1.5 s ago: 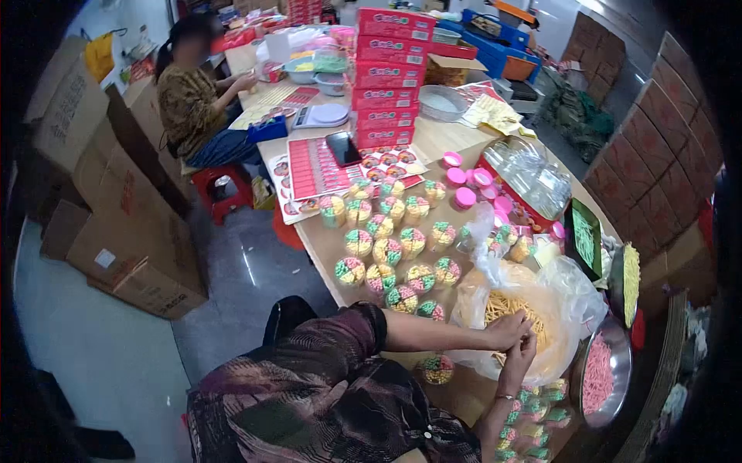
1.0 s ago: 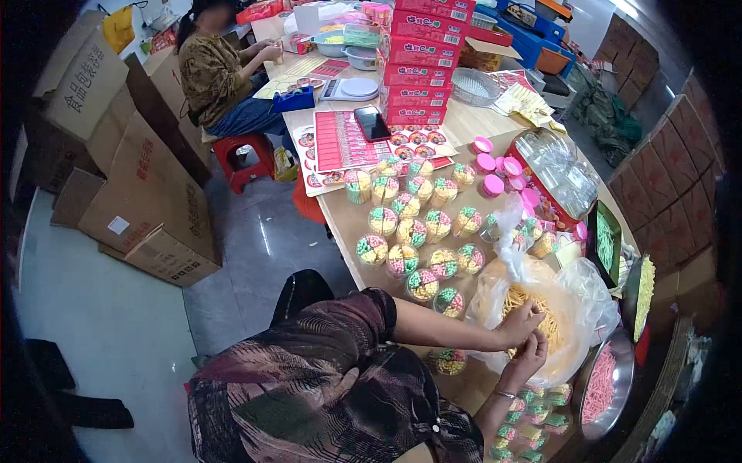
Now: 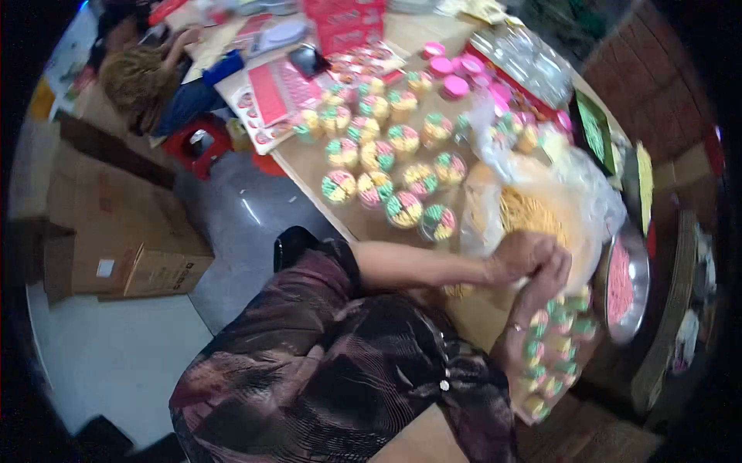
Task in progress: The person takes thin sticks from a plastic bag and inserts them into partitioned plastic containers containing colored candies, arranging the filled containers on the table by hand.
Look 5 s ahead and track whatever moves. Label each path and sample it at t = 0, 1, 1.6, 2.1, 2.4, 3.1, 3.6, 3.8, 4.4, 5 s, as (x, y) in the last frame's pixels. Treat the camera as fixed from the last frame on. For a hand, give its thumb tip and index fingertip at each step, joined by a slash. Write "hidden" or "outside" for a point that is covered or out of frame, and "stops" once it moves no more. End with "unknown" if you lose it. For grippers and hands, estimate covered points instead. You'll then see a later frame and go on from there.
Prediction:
clear partitioned candy container: (458, 289) (456, 277) (464, 282) (467, 277) (463, 279) (466, 275) (455, 285) stops
bunch of thin yellow sticks: hidden hidden (533, 233) (488, 280) (473, 289) hidden hidden hidden hidden hidden
thin yellow stick: hidden hidden (511, 311) (511, 311) (511, 311) (511, 311) (507, 292) (509, 291) (517, 287) hidden
left hand: (553, 245)/(535, 258) (452, 299)/(468, 264) (457, 302)/(477, 269) (457, 296)/(479, 270) (454, 297)/(478, 270) (456, 299)/(481, 259) (445, 304)/(472, 276) (453, 306)/(476, 299) (449, 298)/(452, 293) (451, 301)/(466, 291)
right hand: (554, 252)/(546, 252) (496, 292)/(498, 298) (534, 233)/(531, 238) (488, 287)/(487, 281) (480, 298)/(479, 290) (503, 311)/(508, 302) (493, 300)/(498, 302) (500, 283)/(504, 285) (505, 302)/(507, 296) (526, 264)/(531, 256)

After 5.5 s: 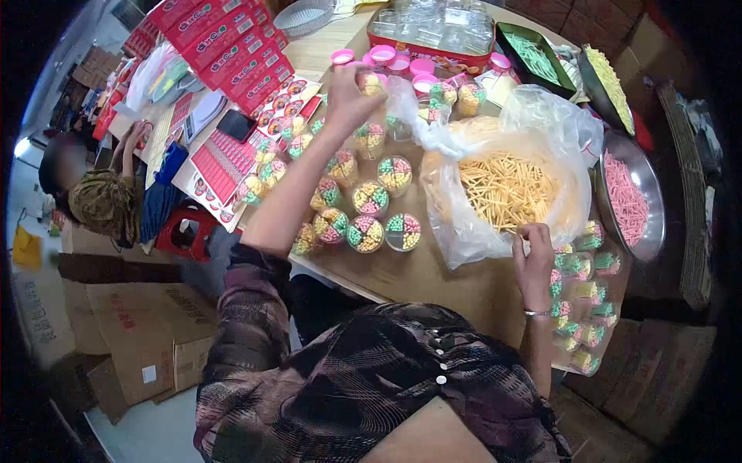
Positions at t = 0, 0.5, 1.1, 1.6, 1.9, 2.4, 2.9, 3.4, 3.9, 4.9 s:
clear partitioned candy container: (370, 84) (368, 96) (367, 105) stops
clear partitioned candy container: (468, 100) (468, 100) (477, 98) (435, 214) (272, 215) (260, 213) (261, 212) (260, 211) (265, 207) (264, 207)
clear partitioned candy container: hidden hidden hidden hidden (397, 122) (397, 122) (397, 122) (397, 122) (395, 121) (433, 272)
left hand: (385, 94)/(368, 72) (415, 69)/(411, 55) (477, 104)/(480, 83) (438, 230)/(445, 188) (299, 233)/(273, 197) (276, 215)/(243, 204) (264, 219)/(245, 208) (262, 218)/(243, 209) (270, 212)/(250, 204) (262, 210)/(252, 201)
right hand: (521, 239)/(523, 230) (521, 240)/(522, 233) (512, 248)/(513, 240) (495, 248)/(494, 240) (477, 253)/(475, 247) (486, 250)/(484, 242) (423, 138)/(420, 108) (468, 136)/(485, 119) (403, 134)/(394, 103) (421, 217)/(418, 186)

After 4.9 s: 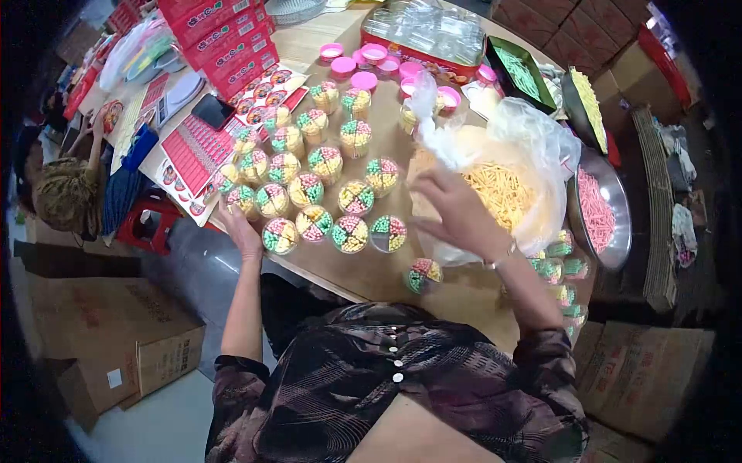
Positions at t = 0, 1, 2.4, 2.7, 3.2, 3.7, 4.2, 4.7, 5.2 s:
clear partitioned candy container: (240, 200) (240, 200) (244, 200) (252, 183) (252, 189) stops
clear partitioned candy container: (414, 116) (478, 269) (465, 290) stops
clear partitioned candy container: (431, 103) (431, 103) (501, 223) (433, 321) (383, 282) stops
left hand: (238, 204)/(227, 194) (238, 205)/(224, 196) (225, 192)/(233, 186) (226, 176)/(224, 168) (248, 219)/(235, 202) (271, 224)/(249, 208) (270, 223)/(250, 207) (265, 226)/(247, 210) (225, 195)/(220, 190)
right hand: (415, 220)/(415, 190) (484, 282)/(478, 253) (491, 239)/(501, 192) (444, 333)/(429, 302) (390, 297)/(377, 272) (398, 277)/(391, 258) (435, 289)/(438, 273) (445, 278)/(445, 262) (296, 270)/(269, 252)

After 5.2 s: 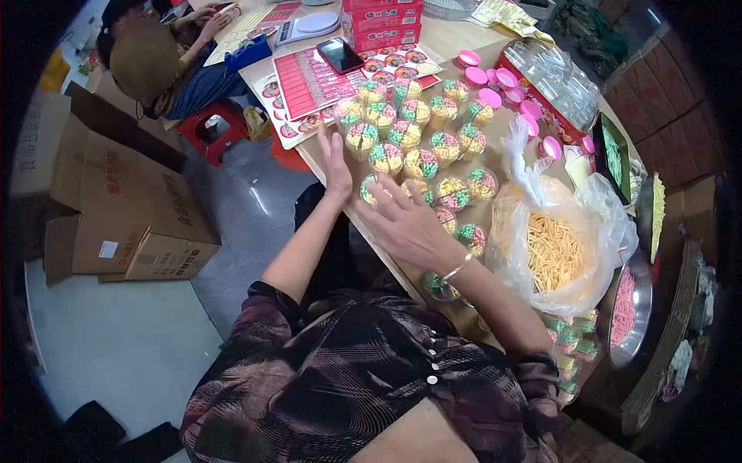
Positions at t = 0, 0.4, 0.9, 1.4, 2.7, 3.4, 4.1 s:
clear partitioned candy container: (362, 139) (375, 132) (381, 127) stops
left hand: (336, 131)/(327, 125) (362, 115)/(344, 105) (363, 114)/(341, 103) (355, 118)/(345, 101) (529, 255)/(533, 248) (528, 261)/(534, 250) (549, 263)/(554, 260)
right hand: (378, 230)/(364, 201) (371, 204)/(357, 188) (372, 204)/(361, 186) (538, 257)/(540, 249) (558, 277)/(569, 266) (553, 271)/(560, 260) (564, 244)/(556, 253)

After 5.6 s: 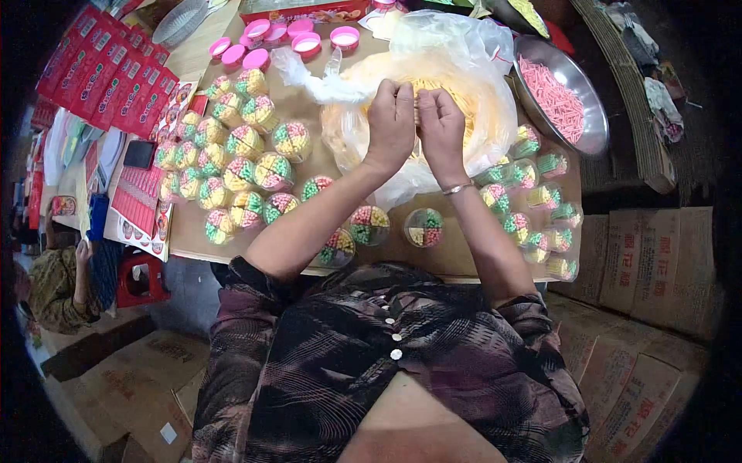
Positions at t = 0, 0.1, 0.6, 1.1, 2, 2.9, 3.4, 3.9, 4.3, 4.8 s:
bunch of thin yellow sticks: (416, 113) (416, 113) (380, 181) (347, 244) hidden (334, 256) (334, 256) (334, 256) (334, 256) hidden
left hand: (403, 87)/(408, 102) (395, 86)/(405, 103) (343, 183)/(328, 179) (350, 266)/(332, 232) (352, 277)/(344, 236) (351, 227)/(345, 191) (434, 145)/(432, 134) (433, 143)/(431, 135) (437, 133)/(430, 112) (429, 106)/(417, 100)
right hand: (419, 100)/(419, 110) (427, 99)/(419, 110) (391, 121)/(402, 142) (322, 236)/(342, 239) (319, 262)/(337, 255) (461, 149)/(464, 149) (478, 150)/(479, 152) (437, 111)/(436, 120) (428, 123)/(425, 130) (428, 109)/(424, 116)

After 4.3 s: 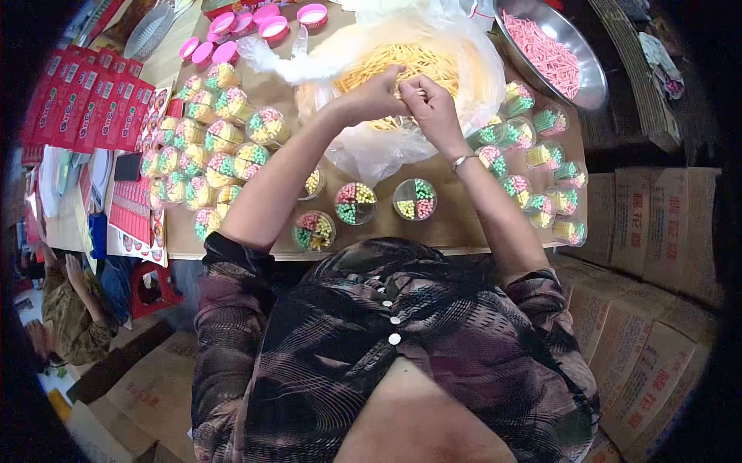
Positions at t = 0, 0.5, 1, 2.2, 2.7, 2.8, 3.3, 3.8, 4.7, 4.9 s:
clear partitioned candy container: (314, 230) (314, 230) (314, 230) (304, 234) (329, 213) (332, 209) (334, 201) stops
bunch of thin yellow sticks: (320, 240) hidden hidden (310, 244) (336, 225) (339, 222) hidden hidden hidden hidden
bunch of thin yellow sticks: (400, 93) (404, 86) (396, 85) (350, 146) (360, 190) (353, 196) stops
left hand: (416, 98)/(407, 77) (402, 71)/(390, 66) (385, 61)/(388, 71) (332, 247)/(304, 206) (348, 239)/(331, 186) (351, 238)/(337, 185) (353, 229)/(341, 177) (354, 225)/(342, 173) stops
right hand: (404, 88)/(402, 96) (400, 73)/(398, 81) (401, 70)/(401, 79) (315, 145)/(331, 151) (337, 170)/(353, 175) (331, 188)/(347, 189) (330, 192)/(348, 193) (324, 189)/(345, 188) (334, 179)/(350, 183) (332, 182)/(347, 184)

